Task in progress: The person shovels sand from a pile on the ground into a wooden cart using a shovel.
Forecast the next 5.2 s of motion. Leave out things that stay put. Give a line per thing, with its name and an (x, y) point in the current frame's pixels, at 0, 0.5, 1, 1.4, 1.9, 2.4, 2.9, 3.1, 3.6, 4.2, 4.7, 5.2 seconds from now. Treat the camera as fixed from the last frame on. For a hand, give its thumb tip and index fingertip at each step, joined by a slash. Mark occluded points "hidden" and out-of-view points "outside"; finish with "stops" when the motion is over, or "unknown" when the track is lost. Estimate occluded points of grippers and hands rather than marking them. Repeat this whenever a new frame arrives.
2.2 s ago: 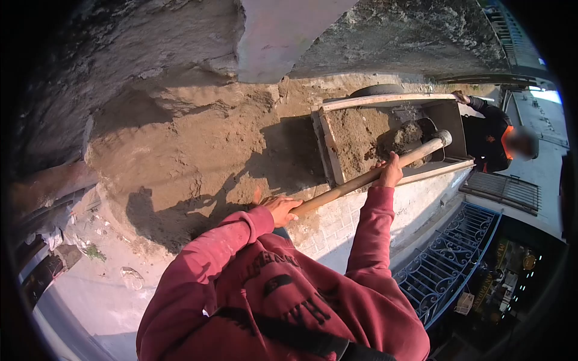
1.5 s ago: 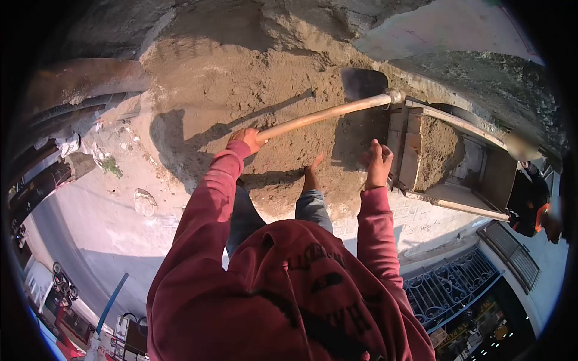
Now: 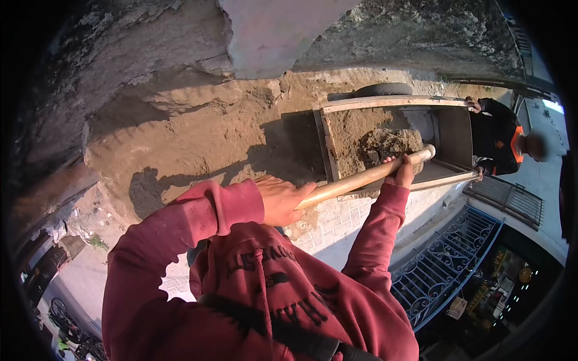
wooden-handled shovel (hoe): (375, 173) (466, 188) (172, 177) (176, 178) (262, 200) (382, 203) (395, 189) (259, 164) (196, 190) (324, 203) (427, 183) (311, 154)
left hand: (296, 214)/(307, 185) (380, 188)/(374, 171) (159, 204)/(153, 199) (183, 207)/(183, 219) (271, 235)/(249, 231) (305, 227)/(303, 207) (313, 194)/(306, 185) (209, 207)/(205, 203) (206, 207)/(199, 207) (316, 265)/(310, 252) (329, 191)/(336, 177) (236, 183)/(230, 180)
right hand: (405, 154)/(401, 156) (514, 176)/(506, 180) (233, 219)/(237, 220) (216, 211)/(217, 215) (268, 176)/(261, 178) (411, 188)/(409, 188) (461, 181)/(456, 176) (254, 178)/(262, 180) (220, 206)/(221, 211) (330, 170)/(327, 174) (453, 174)/(448, 172) (319, 176)/(319, 164)

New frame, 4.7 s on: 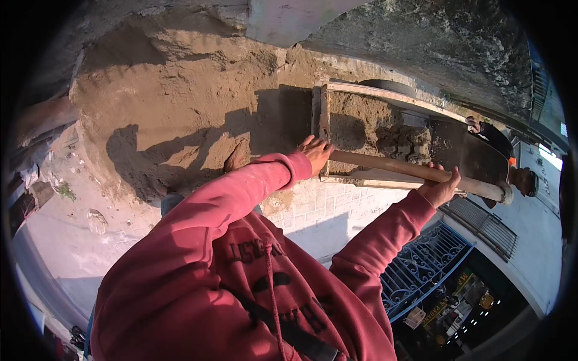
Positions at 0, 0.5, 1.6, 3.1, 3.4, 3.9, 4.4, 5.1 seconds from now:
wooden-handled shovel (hoe): (429, 173) (317, 110) (257, 153) (186, 158) (205, 162) (345, 197) (399, 182) (288, 109)
left hand: (321, 162)/(331, 148) (222, 132)/(215, 128) (261, 205)/(237, 196) (179, 180)/(178, 174) (214, 182)/(212, 175) (370, 260)/(357, 239) (315, 183)/(320, 167) (233, 132)/(225, 127)
right hand: (457, 169)/(451, 168) (329, 126)/(328, 117) (271, 130)/(251, 140) (223, 206)/(225, 206) (237, 173)/(233, 176) (333, 161)/(331, 163) (418, 175)/(415, 175) (311, 97)/(306, 99)

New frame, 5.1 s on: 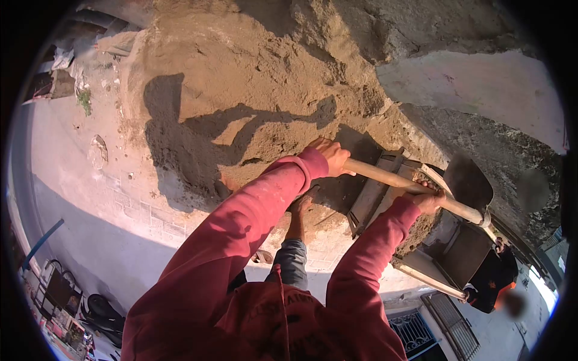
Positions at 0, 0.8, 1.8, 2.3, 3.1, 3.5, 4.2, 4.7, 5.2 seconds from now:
wooden-handled shovel (hoe): (420, 189) (310, 157) (455, 244) (467, 222) (231, 109) (441, 250) (468, 294) (464, 267) (333, 133)
left hand: (347, 173)/(336, 160) (338, 200)/(339, 153) (379, 218)/(383, 204) (372, 211)/(358, 199) (230, 132)/(228, 125) (464, 332)/(458, 322) (412, 273)/(417, 260) (383, 273)/(371, 260) (293, 165)/(279, 163)
right hand: (440, 188)/(433, 186) (310, 144)/(293, 146) (468, 242)/(464, 243) (492, 218)/(485, 213) (332, 180)/(325, 181) (428, 209)/(405, 202) (484, 295)/(480, 294) (485, 260)/(481, 259) (341, 124)/(339, 131)

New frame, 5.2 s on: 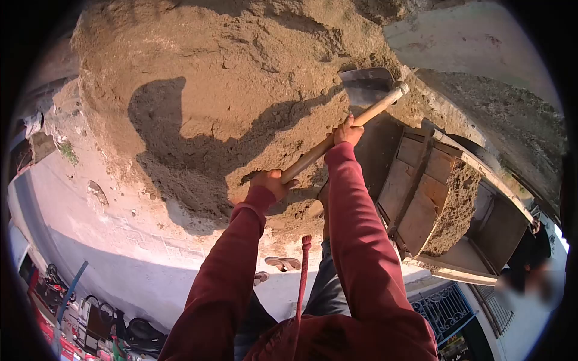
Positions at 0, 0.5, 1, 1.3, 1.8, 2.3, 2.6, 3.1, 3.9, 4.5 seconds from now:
wooden-handled shovel (hoe): (343, 130) (328, 163) (511, 320) (515, 331) (521, 299) (419, 166) (335, 154) (316, 184) (524, 332) (529, 295)
left hand: (298, 188)/(280, 187) (360, 222)/(334, 213) unknown
right hand: (351, 115)/(350, 123) (319, 133)/(318, 136) (496, 260)/(490, 265) (515, 296)/(511, 298) (528, 293)/(528, 292) (427, 146)/(426, 151) (341, 132)/(341, 138) (313, 160)/(314, 165) (527, 281)/(525, 284) (539, 286)/(536, 286)

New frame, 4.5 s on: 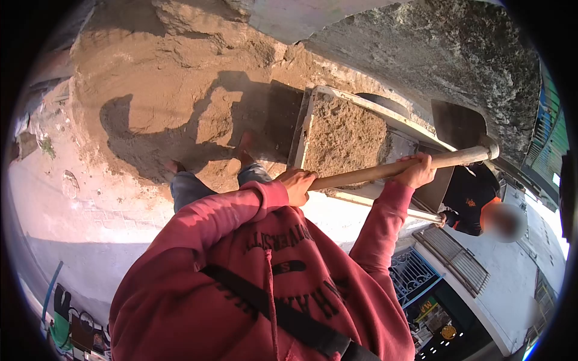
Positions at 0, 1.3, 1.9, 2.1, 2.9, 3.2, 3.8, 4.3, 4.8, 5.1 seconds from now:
wooden-handled shovel (hoe): (411, 165) (195, 120) (396, 193) (387, 191) (245, 97) (153, 134) (144, 136) (291, 139) (392, 181) (431, 206)
left hand: (305, 192)/(312, 177) (183, 144)/(180, 142) (350, 274)/(364, 254) (306, 212)/(333, 187) (204, 152)/(197, 148) (124, 167)/(120, 165) (123, 144)/(119, 135) (278, 225)/(292, 192) (316, 178)/(329, 164) (339, 177)/(351, 167)
right hand: (422, 154)/(420, 155) (206, 111)/(208, 115) (399, 170)/(397, 175) (402, 180)/(400, 183) (260, 80)/(259, 84) (171, 121)/(172, 127) (161, 127)/(163, 128) (299, 131)/(303, 137) (408, 176)/(404, 180) (445, 202)/(441, 203)

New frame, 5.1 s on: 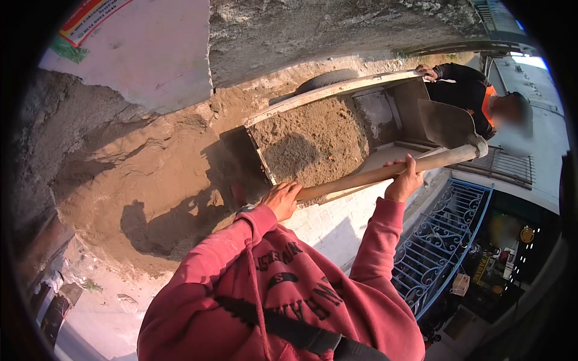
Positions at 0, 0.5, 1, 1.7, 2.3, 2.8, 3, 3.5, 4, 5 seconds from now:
wooden-handled shovel (hoe): (397, 170) (248, 206) (132, 259) (72, 253) (77, 231) (99, 219) (101, 219) (123, 213) (111, 231) (133, 221)
left hand: (293, 201)/(297, 185) (177, 255)/(173, 248) (156, 316)/(151, 310) (134, 273)/(141, 272) (126, 226)/(133, 226) (130, 213)/(138, 212) (130, 214)/(140, 213) (158, 209)/(168, 209) (152, 215)/(161, 213) (164, 210)/(174, 209)
right hand: (409, 155)/(408, 158) (279, 170)/(275, 173) (122, 227)/(126, 228) (65, 254)/(67, 250) (78, 251)/(79, 249) (92, 228)/(93, 225) (97, 223)/(99, 221) (120, 219)/(122, 217) (112, 249)/(112, 247) (135, 227)/(134, 220)

